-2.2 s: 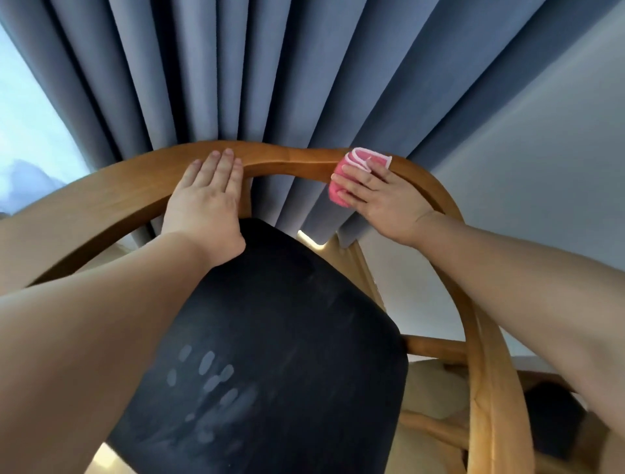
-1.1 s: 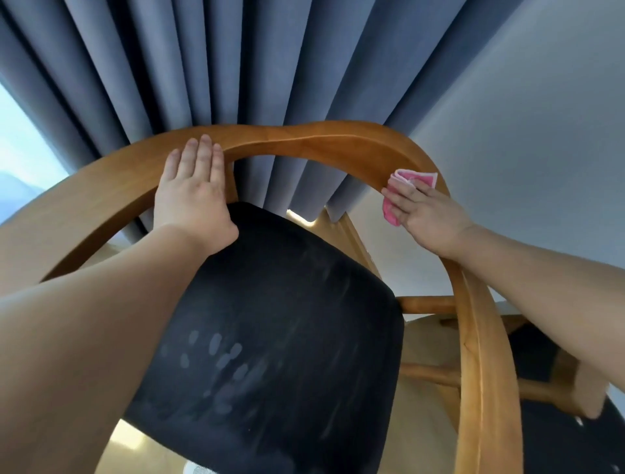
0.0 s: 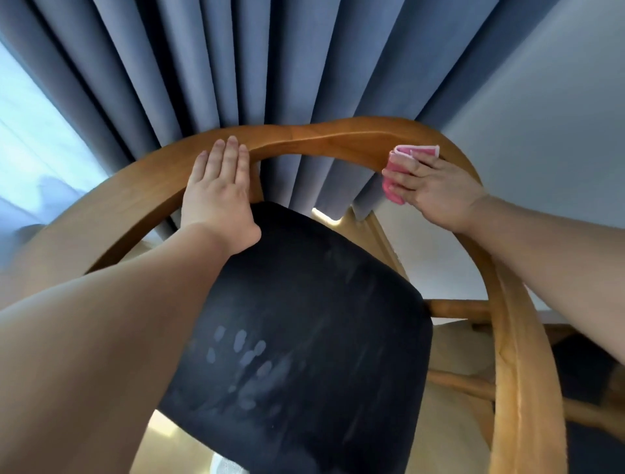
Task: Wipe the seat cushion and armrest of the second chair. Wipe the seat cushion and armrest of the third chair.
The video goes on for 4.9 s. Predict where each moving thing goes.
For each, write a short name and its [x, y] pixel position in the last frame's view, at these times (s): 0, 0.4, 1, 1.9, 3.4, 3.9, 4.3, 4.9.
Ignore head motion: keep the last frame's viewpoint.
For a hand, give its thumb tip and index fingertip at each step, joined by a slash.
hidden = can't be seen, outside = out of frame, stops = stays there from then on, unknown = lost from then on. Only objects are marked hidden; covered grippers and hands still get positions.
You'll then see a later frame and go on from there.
pink cleaning cloth with white trim: [408, 170] [484, 242] [622, 150] hidden outside [606, 412] [549, 411] [537, 367]
left hand: [252, 216]/[241, 141] [247, 215]/[242, 139] [587, 198]/[600, 119] unknown
right hand: [426, 197]/[390, 180] [485, 275]/[460, 265] outside unknown

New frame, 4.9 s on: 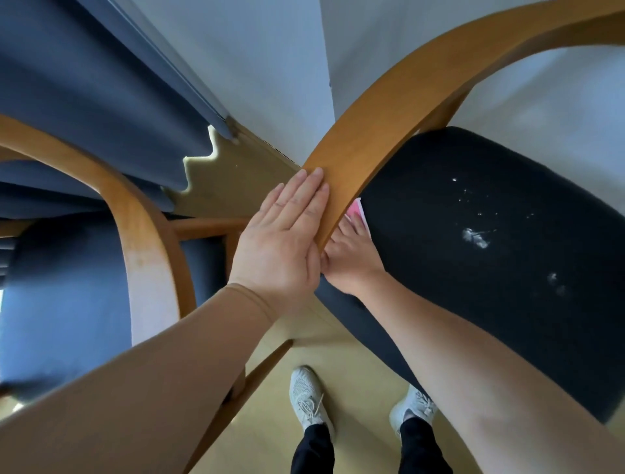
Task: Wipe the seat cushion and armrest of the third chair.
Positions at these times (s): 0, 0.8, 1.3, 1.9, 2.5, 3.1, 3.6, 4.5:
pink cleaning cloth with white trim: [350, 217] [355, 218] [385, 227] [397, 294] [406, 158] [441, 307] [467, 205] [406, 183]
left hand: [309, 222]/[322, 183] [312, 227]/[329, 186] [315, 230]/[331, 185] [388, 158]/[412, 109] [389, 165]/[404, 119] [403, 171]/[423, 103] [393, 177]/[409, 115] [393, 172]/[405, 116]
right hand: [317, 252]/[321, 225] [334, 227]/[337, 204] [365, 242]/[370, 211] [365, 313]/[380, 280] [377, 165]/[385, 153] [420, 311]/[430, 287] [440, 209]/[460, 180] [380, 194]/[393, 164]

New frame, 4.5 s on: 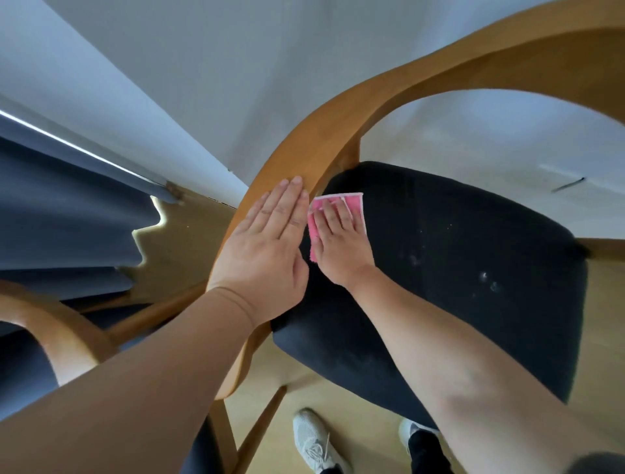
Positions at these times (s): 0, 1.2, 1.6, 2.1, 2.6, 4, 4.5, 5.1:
pink cleaning cloth with white trim: [336, 222] [403, 333] [413, 283] [415, 312] [412, 377] [485, 272] [460, 390] [500, 276]
left hand: [299, 240]/[299, 186] [314, 253]/[326, 199] [316, 259]/[328, 217] [324, 261]/[337, 222] [370, 317]/[391, 287] [368, 318]/[384, 290] [400, 325]/[415, 293] [399, 324]/[411, 294]
right hand: [316, 238]/[321, 207] [381, 345]/[394, 318] [392, 293]/[401, 262] [398, 325]/[404, 294] [389, 387]/[401, 356] [463, 276]/[477, 249] [435, 393]/[451, 363] [477, 275]/[498, 251]

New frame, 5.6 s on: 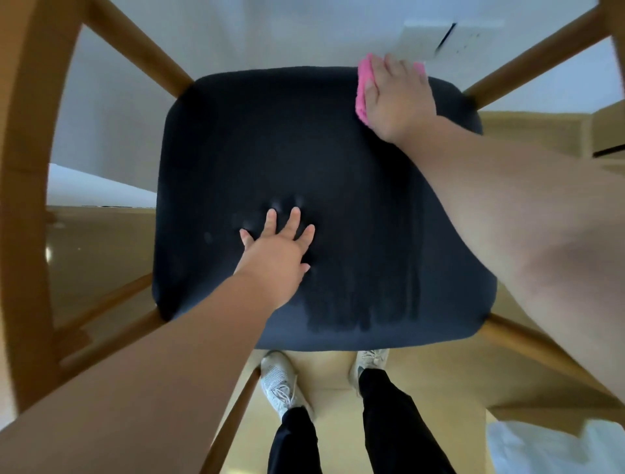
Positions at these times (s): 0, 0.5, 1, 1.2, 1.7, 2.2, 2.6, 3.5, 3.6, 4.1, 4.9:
pink cleaning cloth with white trim: [387, 86] [444, 247] [446, 285] [451, 209] [425, 92] [461, 165] [458, 302] [287, 303] [258, 301] [196, 375] hidden
left hand: [304, 259]/[309, 221] [307, 262]/[310, 222] [343, 265]/[347, 219] [343, 265]/[346, 220] [344, 265]/[346, 222] [345, 266]/[347, 222] [320, 290]/[319, 250] [164, 426]/[179, 394] [153, 430]/[170, 398] outside unknown
right hand: [368, 83]/[374, 62] [421, 251]/[430, 217] [423, 290]/[433, 260] [430, 205]/[449, 176] [414, 84]/[423, 67] [444, 170]/[466, 143] [438, 306]/[462, 278] [266, 330]/[270, 289] [237, 333]/[237, 292] [174, 347]/[195, 374] unknown

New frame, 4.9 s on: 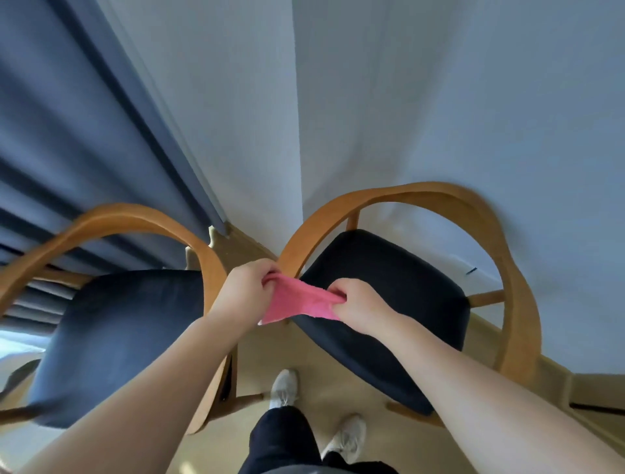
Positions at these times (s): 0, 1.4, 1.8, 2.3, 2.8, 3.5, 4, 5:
pink cleaning cloth with white trim: [298, 298] [281, 271] [287, 259] [312, 228] [349, 208] [394, 197] [418, 195] [458, 202]
left hand: [266, 275]/[281, 269] [243, 256]/[250, 251] [257, 251]/[264, 245] [286, 236]/[293, 233] [330, 218]/[332, 221] [330, 218]/[328, 222] [331, 217]/[331, 219] [379, 215]/[389, 185]
right hand: [333, 302]/[324, 297] [290, 291]/[264, 275] [295, 277]/[272, 256] [319, 246]/[300, 220] [352, 218]/[346, 195] [389, 197]/[396, 188] [413, 196]/[425, 186] [448, 203]/[463, 190]

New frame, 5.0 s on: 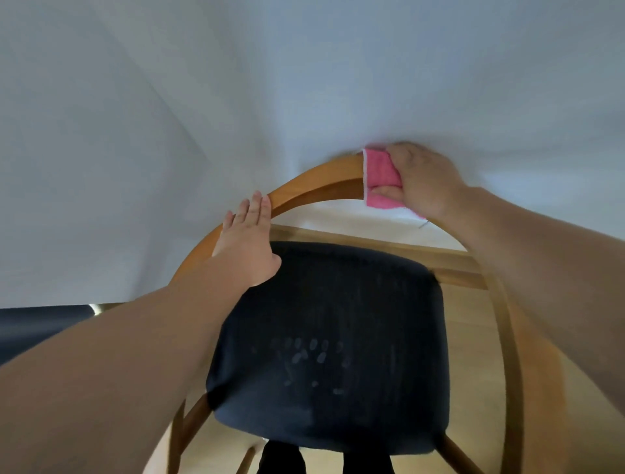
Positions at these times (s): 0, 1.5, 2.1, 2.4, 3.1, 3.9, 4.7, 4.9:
pink cleaning cloth with white trim: [386, 177] [469, 251] [496, 286] [520, 329] [533, 381] outside outside outside
left hand: [271, 251]/[264, 191] [459, 214]/[457, 189] [485, 248]/[477, 224] [489, 250]/[470, 225] [471, 304]/[530, 274] [481, 320]/[542, 291] outside outside
right hand: [371, 189]/[386, 151] [474, 251]/[485, 242] [496, 288]/[517, 273] [507, 331]/[550, 321] [517, 379]/[568, 379] outside outside outside

